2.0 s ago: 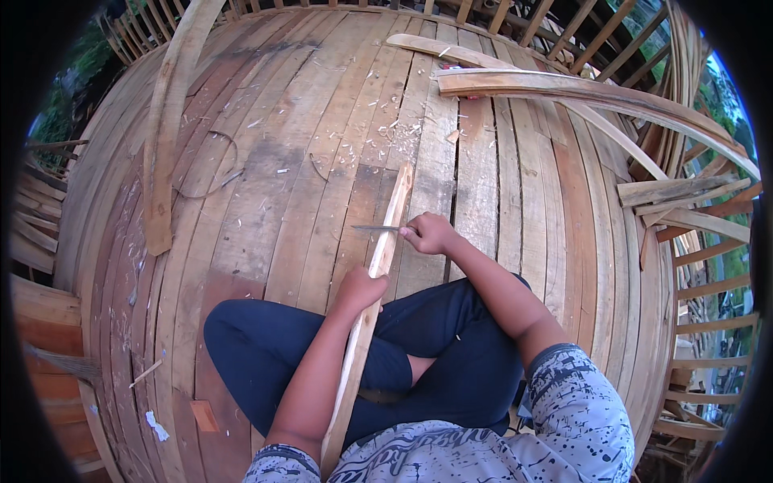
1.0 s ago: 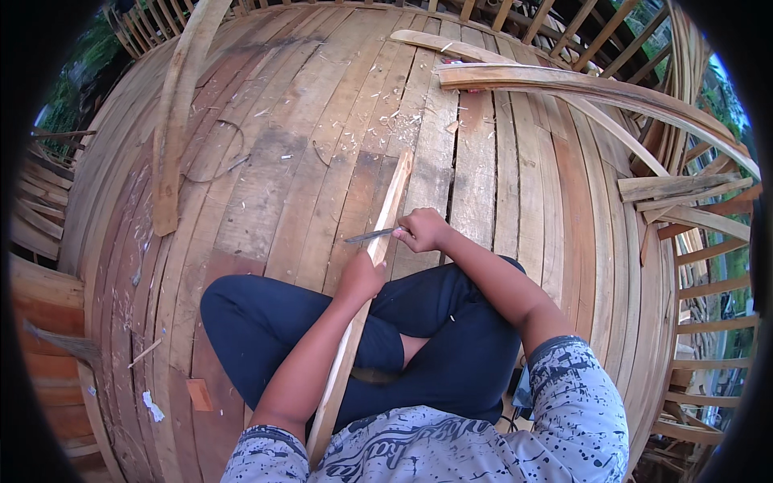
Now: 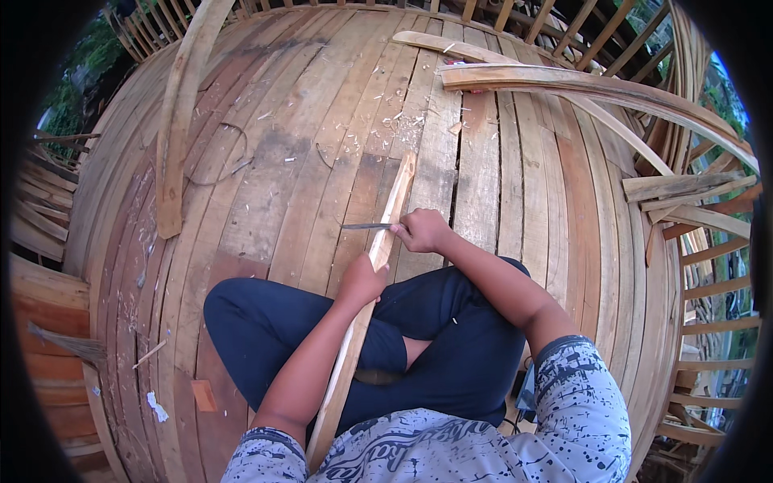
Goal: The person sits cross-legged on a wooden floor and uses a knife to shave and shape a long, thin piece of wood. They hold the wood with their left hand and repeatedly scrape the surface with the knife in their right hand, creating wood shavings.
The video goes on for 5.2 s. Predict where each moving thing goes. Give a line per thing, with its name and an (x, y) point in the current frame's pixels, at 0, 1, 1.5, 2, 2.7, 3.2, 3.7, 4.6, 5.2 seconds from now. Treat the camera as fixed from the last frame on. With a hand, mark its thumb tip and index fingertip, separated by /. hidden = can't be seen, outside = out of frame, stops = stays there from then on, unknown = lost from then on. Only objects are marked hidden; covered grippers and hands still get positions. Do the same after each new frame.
knife: (379, 226) (388, 209) (376, 235) (383, 212) (383, 226) (374, 224) (385, 205) (395, 198) (392, 201)
right hand: (395, 219)/(414, 226) (394, 222)/(415, 226) (392, 227)/(412, 231) (395, 218)/(415, 224) (397, 218)/(418, 224) (392, 216)/(414, 222) (396, 213)/(416, 219) (408, 196)/(426, 201) (403, 203)/(411, 206)

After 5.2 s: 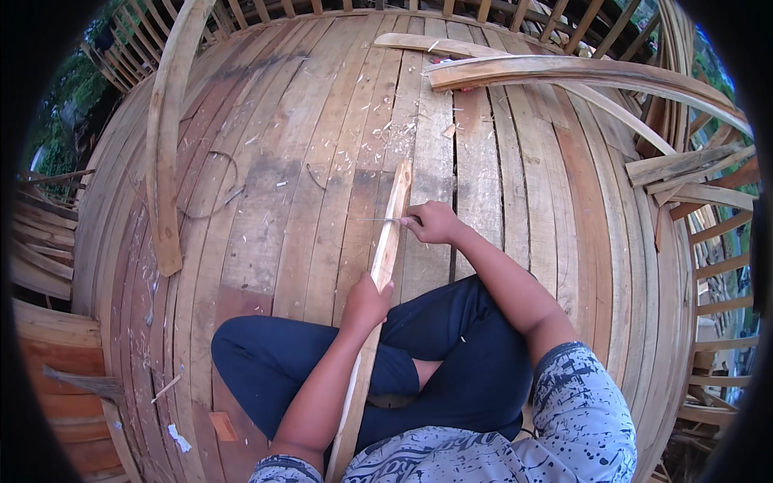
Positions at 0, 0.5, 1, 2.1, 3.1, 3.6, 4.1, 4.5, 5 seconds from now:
knife: (391, 220) (380, 243) (382, 232) (390, 244) (450, 183) (431, 186) (421, 201) (420, 194) (382, 248)
left hand: (391, 284)/(376, 288) (391, 284)/(377, 288) (390, 280)/(378, 282) (393, 277)/(384, 279) (395, 276)/(385, 278) (392, 275)/(386, 283) (369, 258)/(393, 283) (379, 256)/(392, 278) (386, 294)/(377, 287)
right hand: (402, 221)/(411, 222) (393, 234)/(406, 245) (400, 217)/(411, 225) (403, 244)/(416, 236) (456, 186)/(471, 199) (436, 195)/(451, 205) (427, 208)/(440, 215) (428, 208)/(441, 214) (399, 252)/(410, 250)

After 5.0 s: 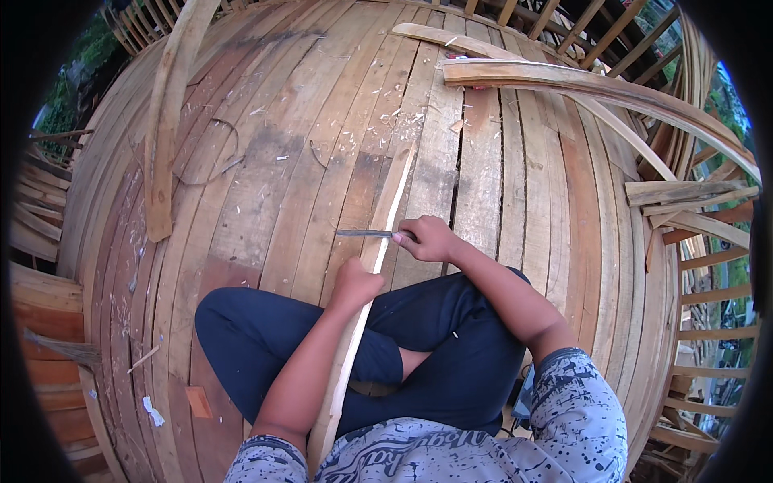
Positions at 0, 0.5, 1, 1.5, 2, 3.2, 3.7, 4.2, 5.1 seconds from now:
long thin wooden stick: (356, 308) (364, 303) (362, 304) (367, 309) (369, 306) (370, 288) (361, 278) (361, 276) (360, 290)
knife: (378, 233) (410, 187) (389, 230) (384, 234) (406, 189) (361, 213) (326, 212) (371, 269) (491, 132)
left hand: (377, 279)/(368, 272) (379, 280)/(373, 274) (379, 276)/(375, 273) (381, 282)/(378, 279) (386, 273)/(381, 269) (385, 281)/(387, 272) (377, 280)/(378, 269) stops
right hand: (395, 238)/(406, 238) (427, 188)/(438, 197) (409, 212)/(422, 224) (406, 224)/(420, 235) (433, 178)/(443, 195) (398, 218)/(368, 207) (364, 208)/(332, 202) (409, 250)/(389, 246) (502, 154)/(499, 133)

